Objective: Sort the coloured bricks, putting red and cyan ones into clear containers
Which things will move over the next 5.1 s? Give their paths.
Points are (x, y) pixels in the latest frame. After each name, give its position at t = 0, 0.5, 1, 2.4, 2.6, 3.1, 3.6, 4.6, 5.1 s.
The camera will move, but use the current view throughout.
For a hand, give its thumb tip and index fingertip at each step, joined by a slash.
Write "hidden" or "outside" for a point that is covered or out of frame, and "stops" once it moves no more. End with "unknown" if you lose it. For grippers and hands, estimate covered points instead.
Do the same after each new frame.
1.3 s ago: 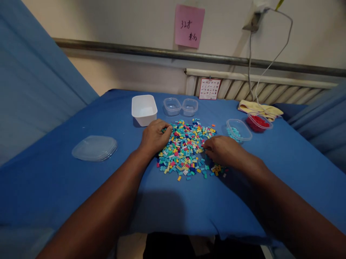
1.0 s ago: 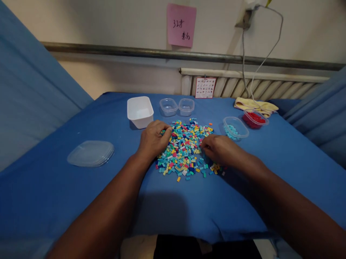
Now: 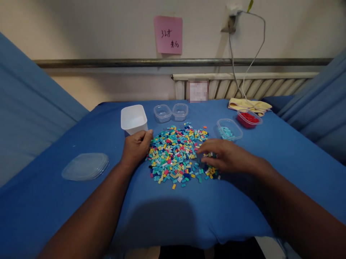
right hand: (206, 157)/(198, 154) (202, 170)/(194, 171) (200, 163)/(193, 162) (197, 158)/(191, 156) (198, 157)/(191, 156) (196, 152)/(197, 155) (222, 129)/(218, 127) (197, 176)/(195, 184) (195, 176)/(199, 183)

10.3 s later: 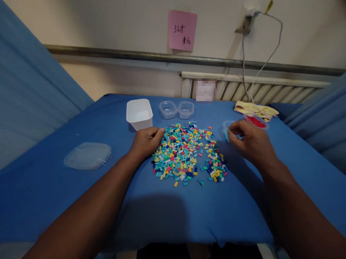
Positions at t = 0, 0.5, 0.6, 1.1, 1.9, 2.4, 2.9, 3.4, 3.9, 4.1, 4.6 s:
right hand: (229, 134)/(227, 132) (213, 146)/(207, 145) (208, 151)/(203, 151) (208, 151)/(201, 150) (206, 153)/(202, 155) (232, 129)/(231, 127) (213, 143)/(210, 143) (214, 146)/(211, 147) (202, 152)/(198, 153) (198, 156)/(193, 158) (198, 153)/(199, 156)

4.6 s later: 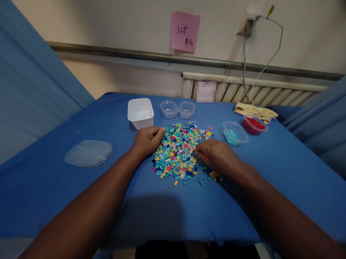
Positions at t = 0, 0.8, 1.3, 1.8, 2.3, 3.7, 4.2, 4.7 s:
right hand: (199, 153)/(199, 156) (197, 158)/(203, 162) (235, 127)/(234, 126) (209, 136)/(204, 134) (213, 143)/(206, 137) (238, 128)/(234, 126) (208, 137)/(206, 127) (212, 137)/(206, 133)

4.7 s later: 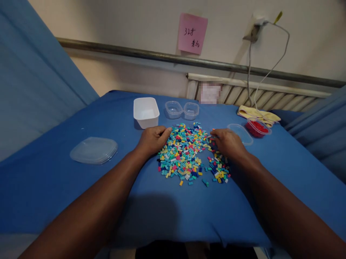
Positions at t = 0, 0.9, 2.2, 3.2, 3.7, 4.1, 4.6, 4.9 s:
left hand: (172, 130)/(163, 141) (171, 129)/(165, 139) (195, 165)/(200, 150) (203, 177)/(204, 157) (174, 128)/(176, 129) (179, 136)/(178, 129) (188, 158)/(188, 140) (192, 163)/(194, 145)
right hand: (217, 138)/(210, 134) (212, 141)/(204, 139) (242, 131)/(237, 127) (210, 143)/(207, 142) (209, 160)/(212, 164) (221, 141)/(219, 141) (242, 131)/(241, 129) (222, 139)/(217, 139)

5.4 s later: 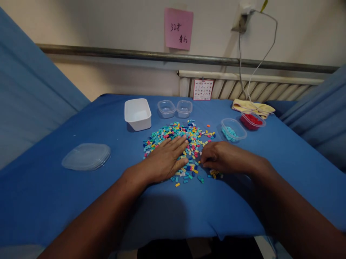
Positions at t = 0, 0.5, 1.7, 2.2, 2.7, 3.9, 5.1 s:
left hand: (189, 161)/(190, 144) (195, 165)/(193, 147) (152, 121)/(164, 126) (146, 116)/(160, 128) (150, 118)/(164, 130) stops
right hand: (206, 164)/(204, 169) (202, 168)/(198, 170) (204, 146)/(204, 147) (236, 122)/(239, 124) (202, 147)/(198, 147) (189, 170)/(189, 173) (236, 124)/(234, 120)

